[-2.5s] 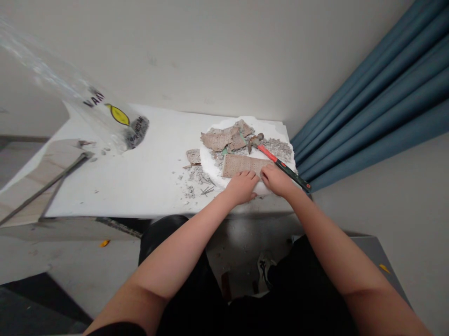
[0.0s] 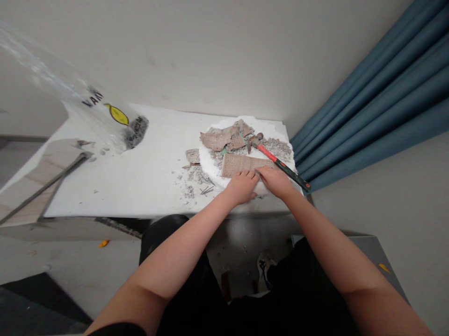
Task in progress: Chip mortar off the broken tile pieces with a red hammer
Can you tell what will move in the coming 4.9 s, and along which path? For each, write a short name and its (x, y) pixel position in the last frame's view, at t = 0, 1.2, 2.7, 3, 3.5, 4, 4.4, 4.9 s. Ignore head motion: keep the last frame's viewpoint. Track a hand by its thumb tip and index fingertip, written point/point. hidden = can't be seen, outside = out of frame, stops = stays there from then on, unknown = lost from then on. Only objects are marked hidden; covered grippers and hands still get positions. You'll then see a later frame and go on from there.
left hand: (255, 194)/(258, 179) (255, 194)/(258, 179) (255, 195)/(257, 180) (255, 195)/(257, 181) (255, 195)/(256, 182) (259, 182)/(257, 181) (211, 198)/(206, 200) (250, 195)/(242, 195)
right hand: (262, 176)/(255, 171) (260, 176)/(255, 170) (261, 174)/(257, 170) (261, 175)/(262, 177) (264, 174)/(262, 174) (260, 177)/(260, 177) (272, 171)/(271, 170) (270, 176)/(268, 178)

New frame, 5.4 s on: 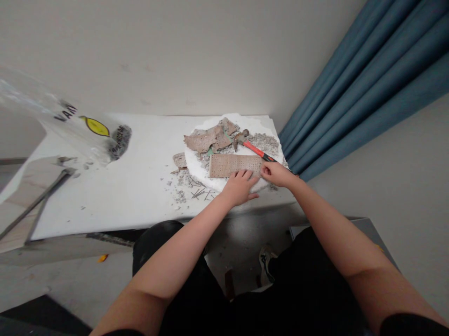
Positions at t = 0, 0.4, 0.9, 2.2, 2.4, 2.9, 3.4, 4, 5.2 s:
left hand: (258, 196)/(259, 178) (257, 196)/(258, 177) (256, 196)/(258, 178) (255, 196)/(259, 178) (255, 196)/(258, 179) (234, 197)/(227, 205) (190, 183)/(190, 182) (263, 198)/(260, 181) (256, 206)/(259, 181)
right hand: (262, 173)/(263, 175) (262, 174)/(262, 174) (260, 173)/(262, 174) (260, 172)/(259, 173) (269, 158)/(266, 159) (256, 171)/(255, 172) stops

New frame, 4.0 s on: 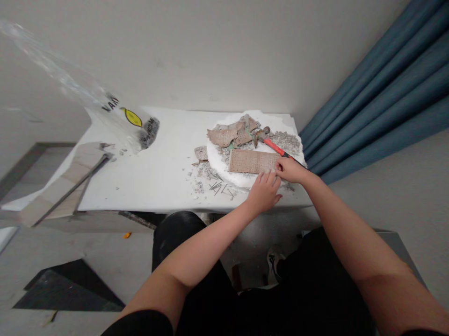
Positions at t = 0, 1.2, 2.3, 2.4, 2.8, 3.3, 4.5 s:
left hand: (279, 196)/(278, 179) (272, 204)/(276, 179) (271, 202)/(276, 179) (271, 201)/(276, 179) (271, 202)/(276, 180) (271, 202)/(276, 180) (271, 172)/(269, 177)

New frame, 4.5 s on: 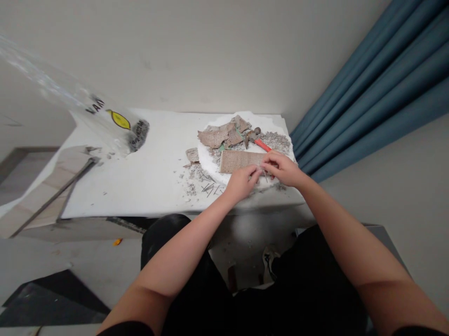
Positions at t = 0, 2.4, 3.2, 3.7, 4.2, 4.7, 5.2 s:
left hand: (261, 172)/(259, 176) (248, 254)/(247, 251) unknown
right hand: (263, 165)/(265, 167) (273, 233)/(270, 227) (277, 247)/(273, 240) (273, 244)/(269, 239) (274, 245)/(271, 238) (273, 248)/(271, 243) (277, 238)/(274, 234)

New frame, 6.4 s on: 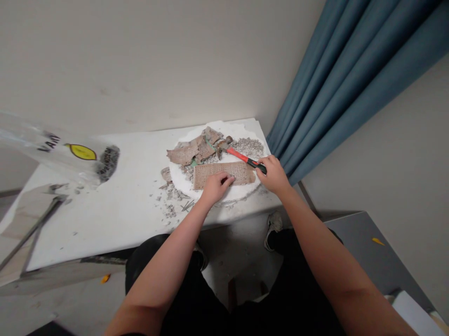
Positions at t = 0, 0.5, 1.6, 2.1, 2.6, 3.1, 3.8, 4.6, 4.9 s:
red and black claw hammer: (243, 158) (244, 158) (265, 163) (255, 194) (258, 189) (260, 191) (255, 196) stops
right hand: (258, 169)/(256, 165) (260, 171)/(258, 165) (270, 191)/(266, 188) (268, 229)/(266, 209) stops

